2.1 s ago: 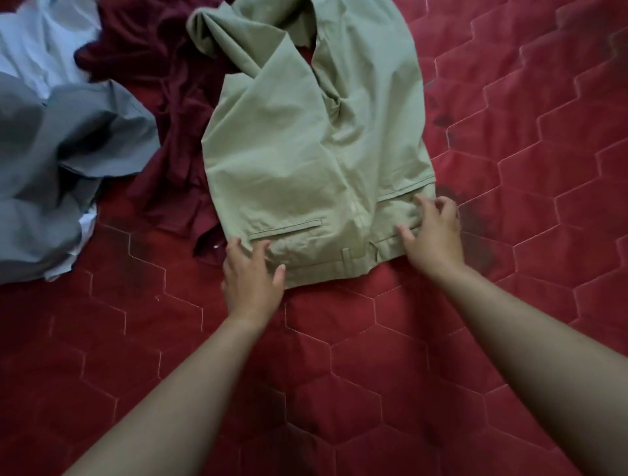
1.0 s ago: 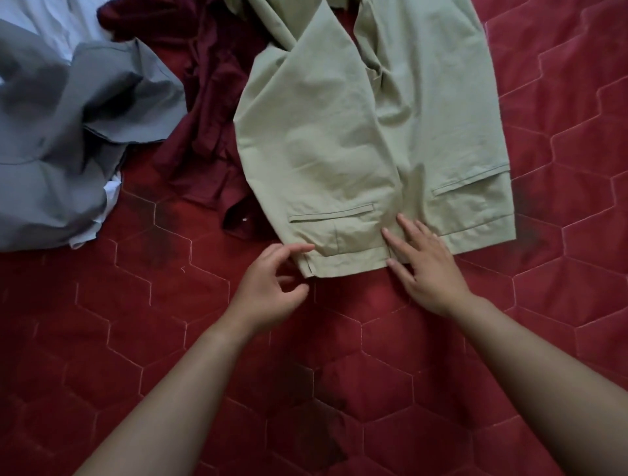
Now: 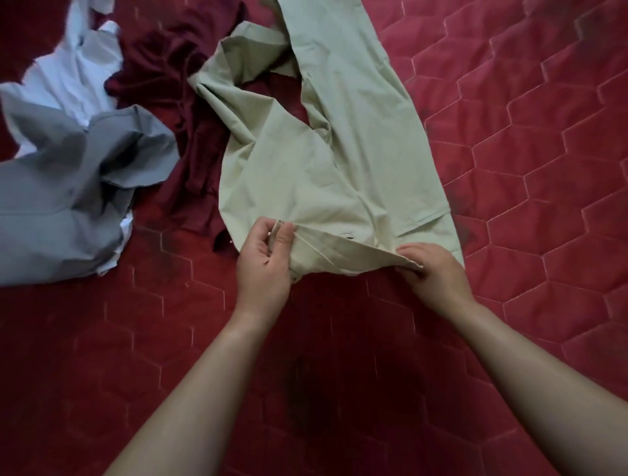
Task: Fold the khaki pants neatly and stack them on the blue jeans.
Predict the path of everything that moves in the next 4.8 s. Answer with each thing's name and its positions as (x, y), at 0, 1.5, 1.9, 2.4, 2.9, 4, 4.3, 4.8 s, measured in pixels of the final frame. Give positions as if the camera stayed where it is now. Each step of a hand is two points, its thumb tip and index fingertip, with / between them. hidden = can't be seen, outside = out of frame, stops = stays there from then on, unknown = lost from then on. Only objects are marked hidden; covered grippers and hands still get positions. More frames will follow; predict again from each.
khaki pants: (334, 172) (316, 184) (320, 196) (264, 128) hidden hidden hidden hidden
left hand: (288, 221)/(289, 240) (220, 219)/(209, 226) (235, 228)/(218, 214) outside unknown
right hand: (400, 271)/(394, 257) (423, 156)/(423, 154) (394, 189)/(403, 179) (594, 30)/(563, 11) unknown

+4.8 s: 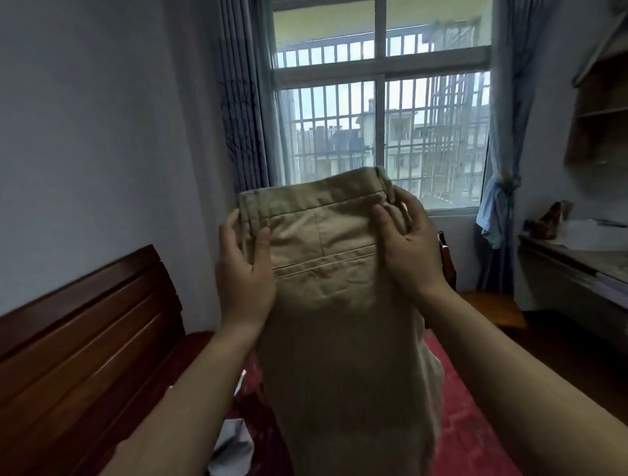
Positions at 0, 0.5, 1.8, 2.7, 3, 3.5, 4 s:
khaki pants: (339, 329) (394, 449) outside outside outside outside (423, 407)
left hand: (265, 228)/(247, 214) (349, 390)/(330, 354) outside (370, 430)/(373, 428) (382, 441)/(381, 424) (385, 445)/(377, 442) (368, 360)/(369, 356)
right hand: (377, 207)/(382, 187) (429, 357)/(438, 325) outside (462, 464)/(466, 447) (485, 451)/(485, 441) (486, 464)/(483, 458) (455, 360)/(450, 357)

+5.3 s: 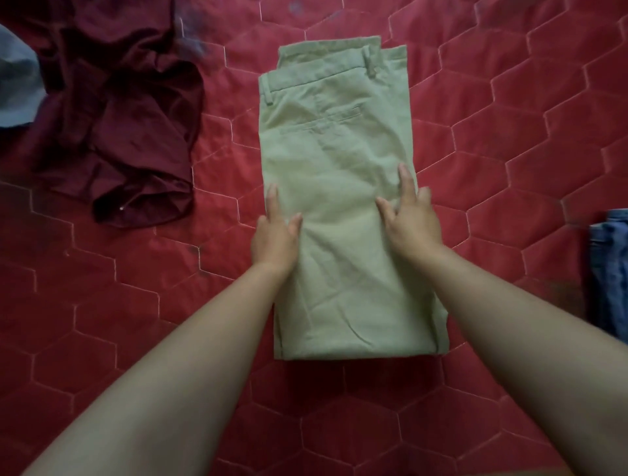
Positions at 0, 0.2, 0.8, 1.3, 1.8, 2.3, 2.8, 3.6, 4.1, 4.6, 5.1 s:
khaki pants: (343, 211) (348, 257) (348, 267) (354, 255) (358, 234) (364, 249) (361, 260) (371, 269) (374, 245) (379, 268) (346, 227)
left hand: (299, 214)/(274, 184) (300, 268)/(282, 238) (287, 172)/(268, 176) (292, 173)/(274, 152) (298, 141)/(292, 142) (349, 225)/(345, 192) (316, 253)/(288, 213) (305, 300)/(304, 244) (232, 254)/(233, 229) (242, 144)/(241, 135) (293, 262)/(261, 233)
right hand: (379, 197)/(402, 164) (382, 249)/(402, 215) (361, 156)/(397, 135) (389, 174)/(398, 168) (394, 160)/(402, 169) (397, 214)/(422, 186) (405, 250)/(445, 226) (428, 295)/(435, 242) (507, 256)/(507, 267) (466, 137)/(463, 121) (391, 254)/(411, 221)

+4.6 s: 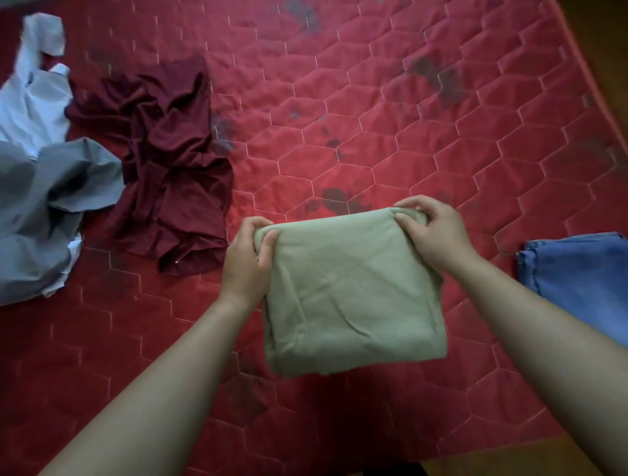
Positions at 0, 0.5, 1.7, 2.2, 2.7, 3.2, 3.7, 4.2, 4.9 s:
khaki pants: (353, 292) (338, 268) (343, 279) (342, 283) (338, 281) (497, 257) (565, 302) (562, 305) (612, 308)
left hand: (273, 228)/(272, 223) (302, 293)/(279, 274) (330, 279)/(324, 254) (313, 287)/(295, 262) (321, 278)/(303, 255) (527, 284)/(514, 261) (612, 330)/(593, 299) (581, 299)/(563, 272) (585, 286)/(553, 250)
right hand: (396, 214)/(393, 206) (371, 283)/(384, 259) (346, 273)/(353, 247) (366, 286)/(385, 264) (366, 283)/(384, 259) (609, 278)/outside outside outside (593, 285)/(609, 254)

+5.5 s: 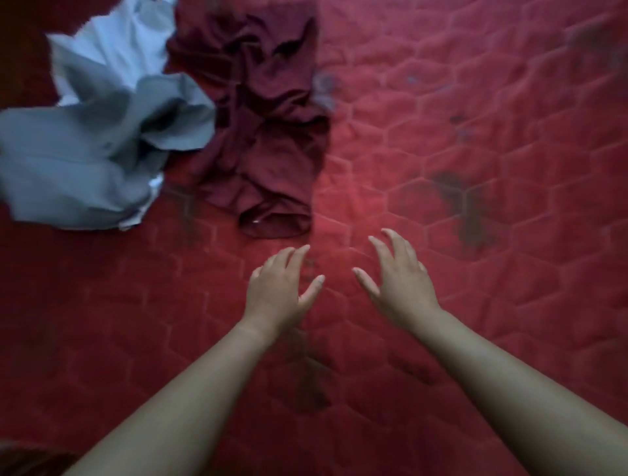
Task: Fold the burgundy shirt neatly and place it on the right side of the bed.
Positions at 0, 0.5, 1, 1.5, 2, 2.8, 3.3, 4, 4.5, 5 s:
burgundy shirt: (260, 118) (273, 131) (284, 153) (348, 175) (354, 176) (391, 218) (406, 211) (549, 191) hidden (527, 179)
left hand: (320, 276)/(304, 244) (234, 233)/(230, 216) (288, 254)/(289, 237) (397, 233)/(398, 215) (425, 208)/(423, 199) (526, 224)/(514, 221) (549, 207)/(544, 198) outside unknown
right hand: (354, 268)/(372, 235) (290, 221)/(295, 200) (374, 244)/(372, 239) (535, 249)/(537, 238) (489, 260)/(543, 232) (590, 299)/(609, 290) (577, 294)/(612, 287) outside unknown

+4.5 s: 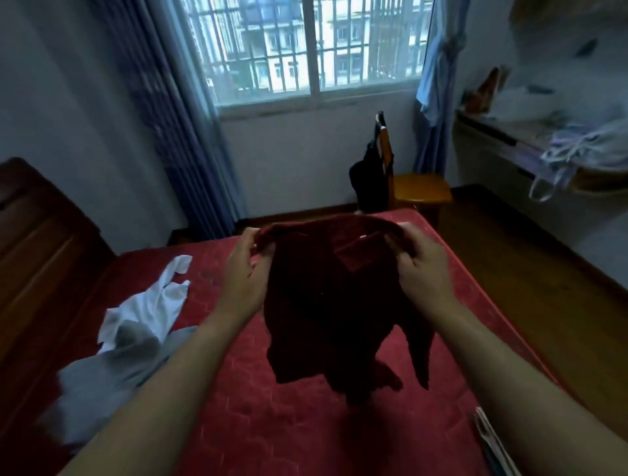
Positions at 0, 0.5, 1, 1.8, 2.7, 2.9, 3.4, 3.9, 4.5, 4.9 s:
burgundy shirt: (339, 299) (292, 393) (281, 411) (271, 341) (341, 338) (361, 320) (423, 308) (397, 351) (299, 456) outside
left hand: (273, 241)/(280, 238) (237, 303)/(227, 291) (257, 280)/(267, 283) (261, 294)/(256, 284) (299, 342)/(309, 330) (337, 350)/(332, 329) (362, 326)/(364, 329) (301, 331)/(303, 335) (207, 445)/(207, 458) outside
right hand: (388, 240)/(377, 231) (326, 267)/(334, 263) (261, 299)/(268, 297) (258, 242)/(260, 239) (342, 234)/(345, 229) (359, 220)/(363, 215) (459, 195)/(465, 195) (441, 228)/(445, 227) (393, 306)/(401, 306) (379, 332)/(390, 324)

